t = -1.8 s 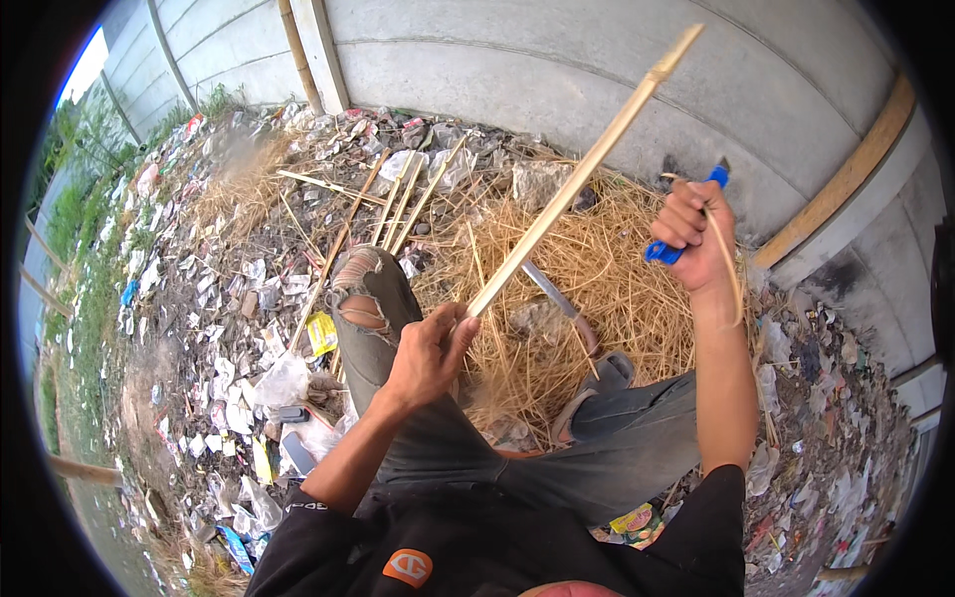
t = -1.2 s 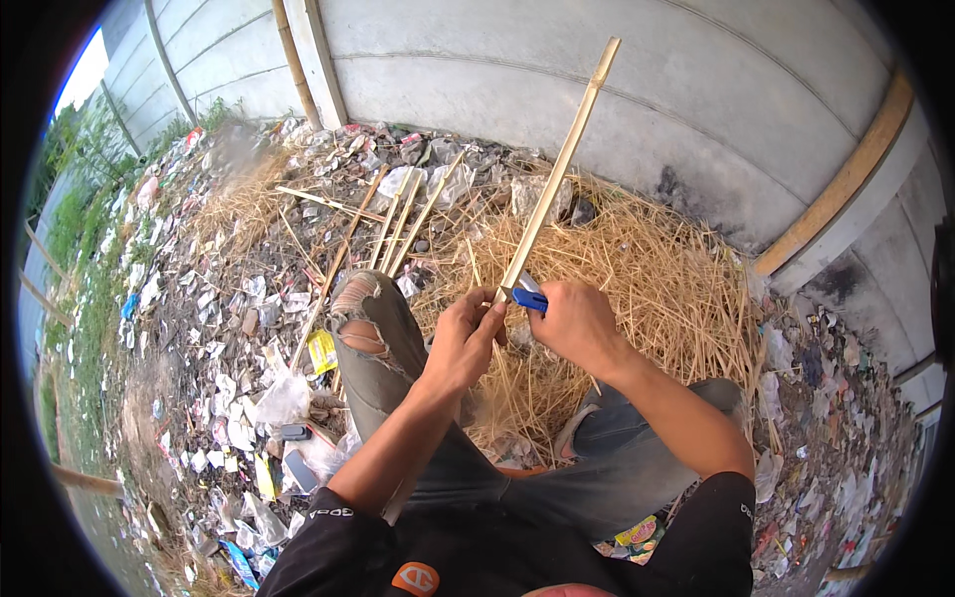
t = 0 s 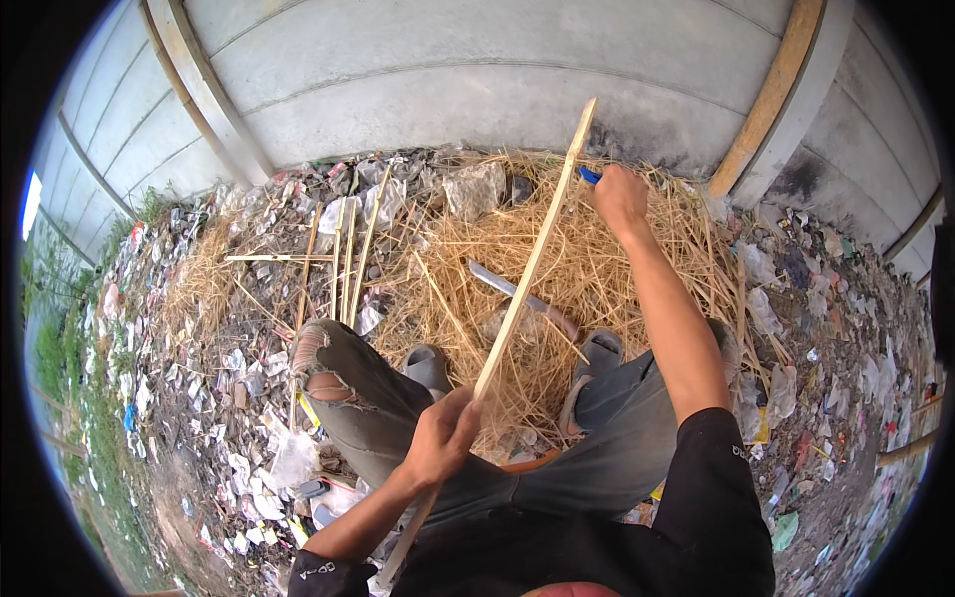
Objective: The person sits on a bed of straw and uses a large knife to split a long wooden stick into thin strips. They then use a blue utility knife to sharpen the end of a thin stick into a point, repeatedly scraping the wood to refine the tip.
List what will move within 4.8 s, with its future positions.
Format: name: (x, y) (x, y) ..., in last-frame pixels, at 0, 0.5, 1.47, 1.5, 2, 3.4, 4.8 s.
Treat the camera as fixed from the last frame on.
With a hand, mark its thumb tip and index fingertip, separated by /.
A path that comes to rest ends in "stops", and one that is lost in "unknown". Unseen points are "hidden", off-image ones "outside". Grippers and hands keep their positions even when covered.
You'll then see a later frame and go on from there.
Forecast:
long bamboo strip: (518, 301) (465, 276) (494, 275) (490, 268) (510, 267) (564, 387) (596, 369)
blue utility knife: (595, 179) (575, 176) (652, 136) (651, 138) (590, 190) hidden hidden
left hand: (476, 402)/(484, 398) (416, 390)/(433, 390) (409, 406)/(416, 399) (411, 400)/(417, 394) (449, 399)/(443, 376) (385, 481)/(375, 483) (451, 454)/(435, 459)
right hand: (598, 183)/(605, 191) (553, 188)/(559, 174) (615, 126)/(623, 131) (609, 130)/(619, 134) (553, 170)/(562, 200) (655, 333)/(653, 350) (618, 366)/(609, 374)

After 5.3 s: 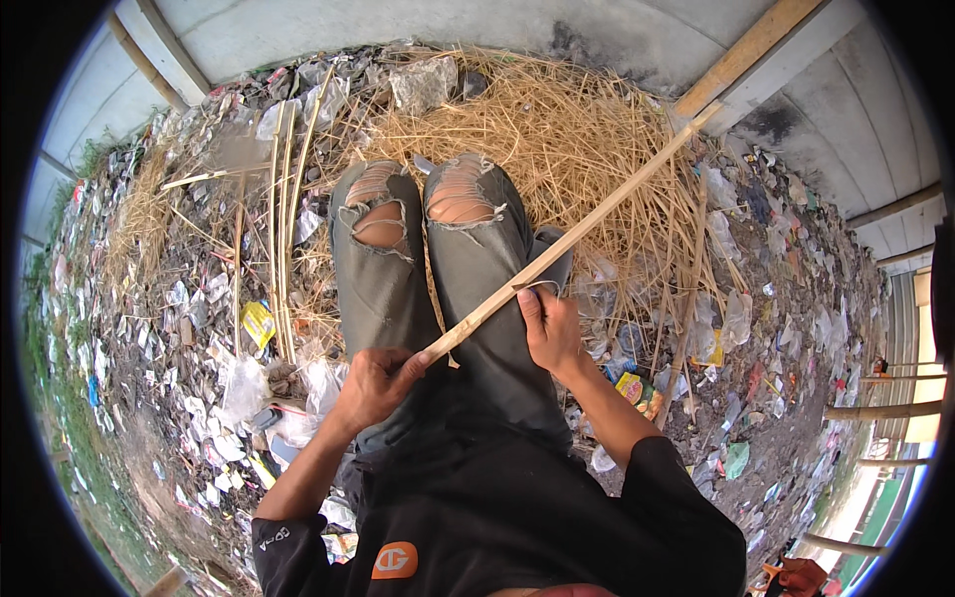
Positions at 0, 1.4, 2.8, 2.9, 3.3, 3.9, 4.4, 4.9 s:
long bamboo strip: (552, 254) (568, 190) (570, 178) (569, 159) (526, 125) (564, 159) (545, 170) (572, 200)
blue utility knife: hidden (548, 277) (607, 294) (621, 273) (580, 238) (554, 266) (551, 262) (577, 275)
left hand: (427, 356)/(412, 375) (449, 324)/(444, 346) (451, 343)/(456, 382) (447, 330)/(454, 371) (433, 298)/(450, 335) (469, 308)/(469, 326) (466, 308)/(466, 321) (477, 332)/(467, 356)
right hand: (524, 291)/(520, 292) (511, 280)/(531, 288) (576, 319)/(591, 323) (584, 297)/(600, 304) (536, 241)/(540, 235) (511, 266)/(521, 275) (518, 258)/(517, 264) (565, 272)/(558, 284)

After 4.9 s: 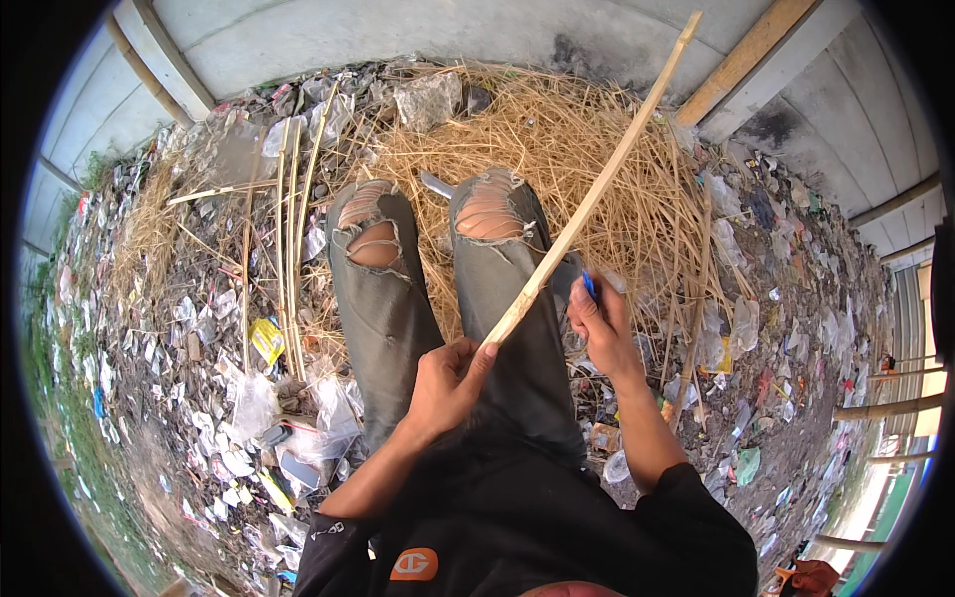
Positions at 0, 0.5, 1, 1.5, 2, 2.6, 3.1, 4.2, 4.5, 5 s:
long bamboo strip: (582, 213) (602, 231) (589, 227) (592, 231) (597, 235) (597, 228) (589, 229) (601, 229) (598, 230) (585, 224)
blue utility knife: (589, 288) (580, 299) (546, 346) (539, 357) (536, 357) (539, 353) (529, 356) (532, 360) (528, 361) (527, 351)
left hand: (492, 347)/(482, 371) (513, 347)/(496, 348) (526, 346)/(511, 339) (536, 357)/(505, 334) (539, 364)/(503, 346) (537, 360)/(506, 344) (521, 358)/(500, 343) (529, 366)/(498, 348) (526, 367)/(497, 348) (517, 352)/(498, 343)
right hand: (577, 285)/(571, 297) (543, 296)/(550, 293) (540, 357)/(552, 349) (524, 367)/(547, 371) (531, 369)/(552, 367) (538, 372)/(548, 373) (524, 370)/(537, 374) (529, 376)/(544, 391) (528, 375)/(535, 387) (521, 362)/(533, 375)

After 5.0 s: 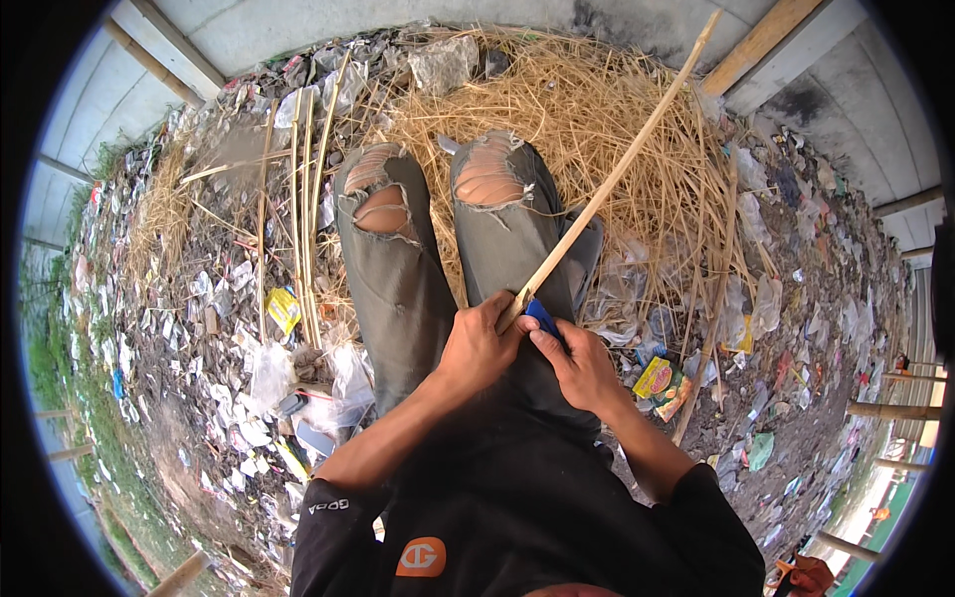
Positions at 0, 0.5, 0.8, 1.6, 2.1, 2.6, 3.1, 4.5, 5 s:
long bamboo strip: (606, 190) (620, 195) (619, 200) (628, 221) (626, 211) (639, 205) (620, 199) (596, 163) (603, 234)
blue utility knife: (543, 321) (551, 326) (550, 330) (549, 336) (545, 331) (555, 323) (548, 321) (538, 303) (692, 169)
left hand: (532, 322)/(513, 312) (549, 334)/(515, 316) (548, 338)/(513, 310) (544, 343)/(512, 314) (532, 328)/(511, 313) (543, 328)/(510, 318) (546, 331)/(508, 315) (487, 293)/(492, 318) (478, 342)/(477, 365)
right hand: (535, 333)/(549, 346) (548, 342)/(561, 350) (547, 344)/(559, 354) (548, 350)/(555, 357) (539, 342)/(553, 349) (546, 337)/(564, 348) (544, 339)/(563, 345) (525, 317)/(554, 318) (687, 172)/(681, 203)

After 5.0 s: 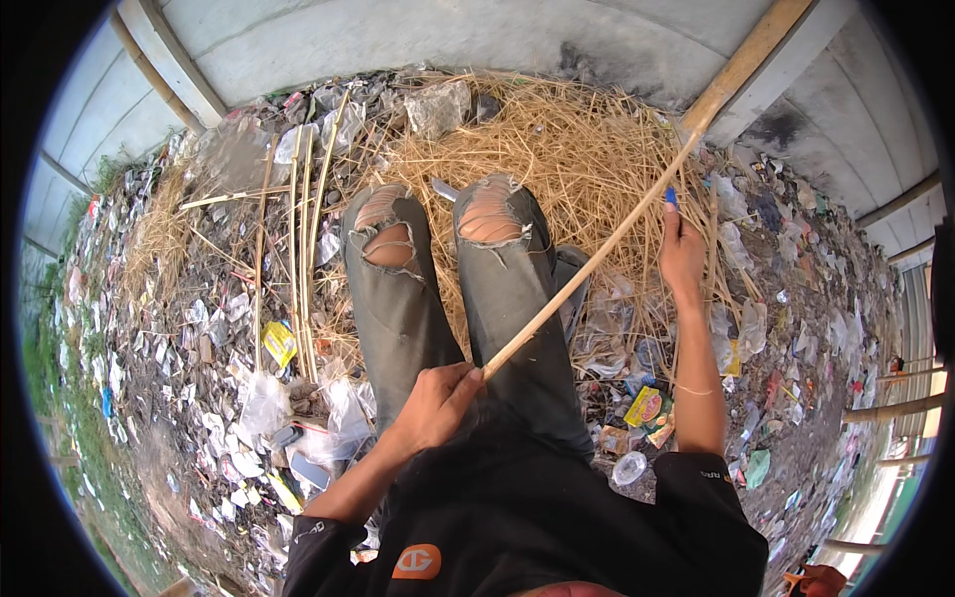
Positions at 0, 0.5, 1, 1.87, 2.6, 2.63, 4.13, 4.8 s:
long bamboo strip: (589, 267) (595, 272) (536, 220) (543, 259) (533, 263) (534, 263) (479, 154) (553, 219)
blue utility knife: (671, 203) (726, 182) (742, 176) (687, 133) (613, 202) (612, 205) (546, 240) (633, 138)
left hand: (476, 370)/(475, 393) (451, 387)/(442, 404) (406, 359)/(405, 386) (349, 370)/(346, 394) (343, 371)/(342, 392) (344, 372)/(343, 393) (449, 259)/(465, 262) (478, 345)/(484, 340)
right hand: (666, 206)/(662, 236) (726, 177)/(721, 203) (722, 172)/(727, 184) (650, 148)/(657, 152) (599, 226)/(603, 214) (598, 230)/(601, 217) (532, 249)/(552, 256) (614, 135)/(626, 176)

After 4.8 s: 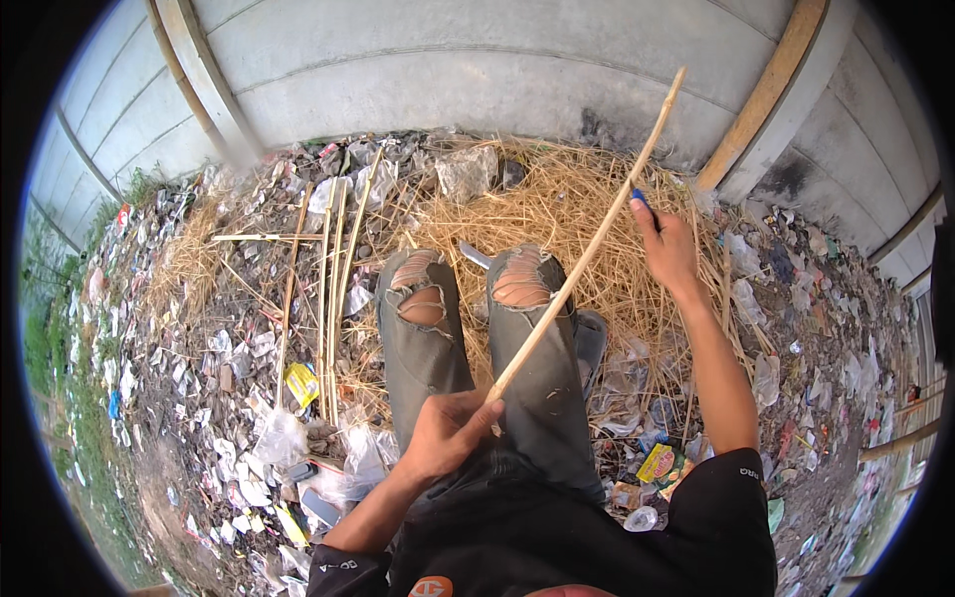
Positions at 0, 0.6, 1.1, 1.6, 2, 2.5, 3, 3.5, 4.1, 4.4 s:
long bamboo strip: (570, 285) (533, 275) (553, 271) (530, 257) (574, 315) (568, 308) (559, 304) (548, 308) stops
blue utility knife: (643, 207) (580, 234) (581, 272) (532, 326) (681, 193) (692, 199) (682, 229) (675, 239) (716, 227) (682, 230)
left hand: (500, 397)/(505, 394) (501, 366)/(509, 387) (497, 370)/(511, 375) (489, 358)/(502, 359) (471, 445)/(482, 440) (433, 442)/(446, 441) (400, 436)/(412, 442) (390, 427)/(403, 429) (387, 417)/(398, 420) (382, 412)/(390, 417)
right hand: (625, 206)/(637, 243) (575, 237)/(593, 264) (563, 284)/(582, 302) (524, 324)/(555, 323) (667, 183)/(674, 215) (682, 193)/(691, 213) (667, 240)/(684, 251) (671, 254)/(675, 243) (706, 243)/(712, 229) (666, 242)/(671, 227)

